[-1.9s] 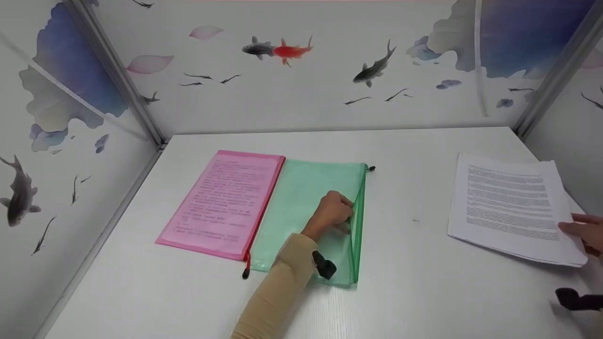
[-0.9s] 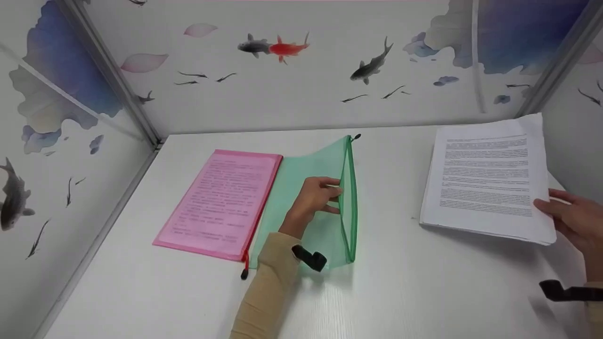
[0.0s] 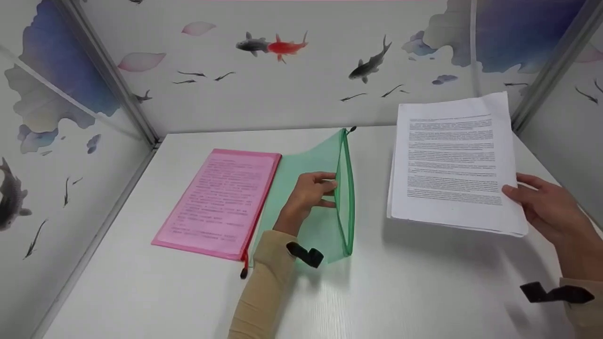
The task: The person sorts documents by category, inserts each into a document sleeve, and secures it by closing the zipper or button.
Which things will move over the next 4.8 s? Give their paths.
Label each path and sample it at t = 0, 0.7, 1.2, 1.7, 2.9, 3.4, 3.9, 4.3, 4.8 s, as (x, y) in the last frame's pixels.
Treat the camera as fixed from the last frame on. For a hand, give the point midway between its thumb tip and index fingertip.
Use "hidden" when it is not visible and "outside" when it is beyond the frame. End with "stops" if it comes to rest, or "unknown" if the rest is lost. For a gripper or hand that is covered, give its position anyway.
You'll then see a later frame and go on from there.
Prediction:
stack of printed white papers: (454, 165) (424, 174) (410, 182) (403, 186) (413, 186) (407, 175) (402, 170) (397, 176) (397, 175)
right hand: (503, 181) (478, 188) (462, 194) (453, 197) (467, 188) (460, 176) (452, 178) (448, 183) (452, 175)

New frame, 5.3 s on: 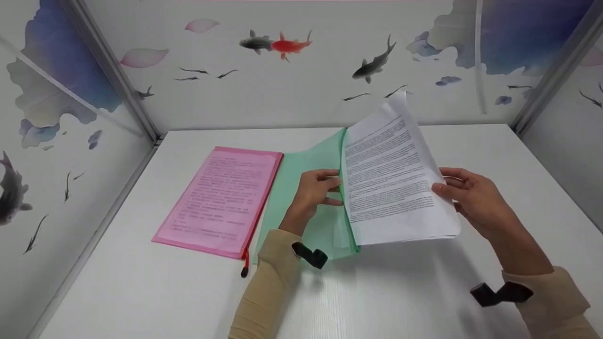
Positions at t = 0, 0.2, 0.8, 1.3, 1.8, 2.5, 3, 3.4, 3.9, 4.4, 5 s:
stack of printed white papers: (384, 178) (378, 180) (373, 184) (361, 187) (347, 188) (331, 193) (319, 197) (311, 198) stops
right hand: (438, 178) (430, 181) (426, 184) (411, 186) (394, 187) (372, 187) (357, 191) (349, 192) (354, 192) (360, 176) (358, 140)

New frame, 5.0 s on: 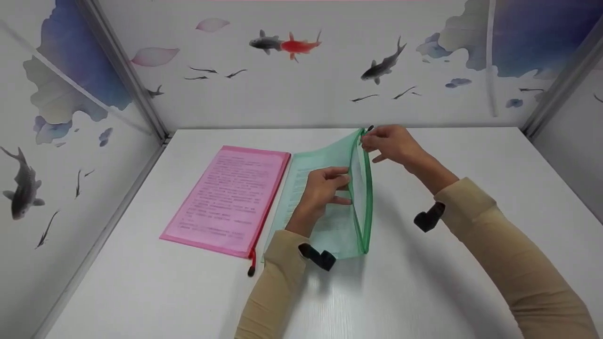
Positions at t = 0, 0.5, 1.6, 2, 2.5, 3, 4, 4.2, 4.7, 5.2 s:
left hand: (355, 175) (354, 175) (355, 176) (359, 181) (366, 194) (366, 199) (370, 151) (370, 146) (374, 141) (382, 140)
right hand: (367, 141) (363, 122) (363, 131) (368, 135) stops

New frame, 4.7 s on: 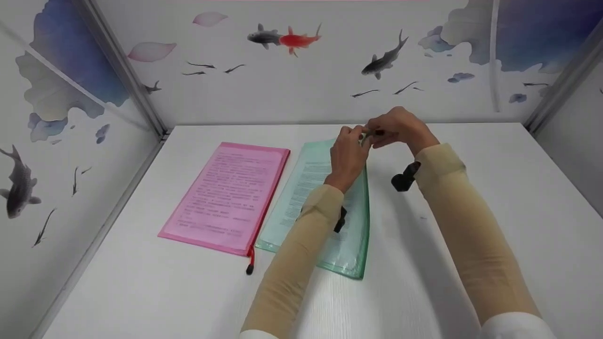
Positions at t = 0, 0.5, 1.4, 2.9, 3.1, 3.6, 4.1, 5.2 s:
green zipper document sleeve: (321, 200) (321, 200) (319, 200) (319, 201) (320, 201) (325, 196) (327, 194) (331, 191)
stack of printed white papers: (320, 201) (320, 201) (319, 201) (318, 202) (319, 202) (325, 197) (326, 195) (330, 192)
left hand: (374, 138) (383, 137) (379, 149) (376, 155) (381, 161) (390, 186) (387, 201) (376, 240)
right hand: (371, 132) (373, 132) (369, 133) (365, 134) (367, 133) (375, 127) (377, 125) (381, 125)

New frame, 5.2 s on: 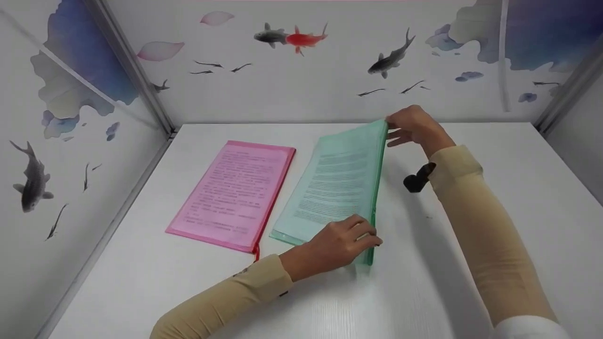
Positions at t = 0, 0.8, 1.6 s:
left hand: (380, 239) (374, 265) (382, 292)

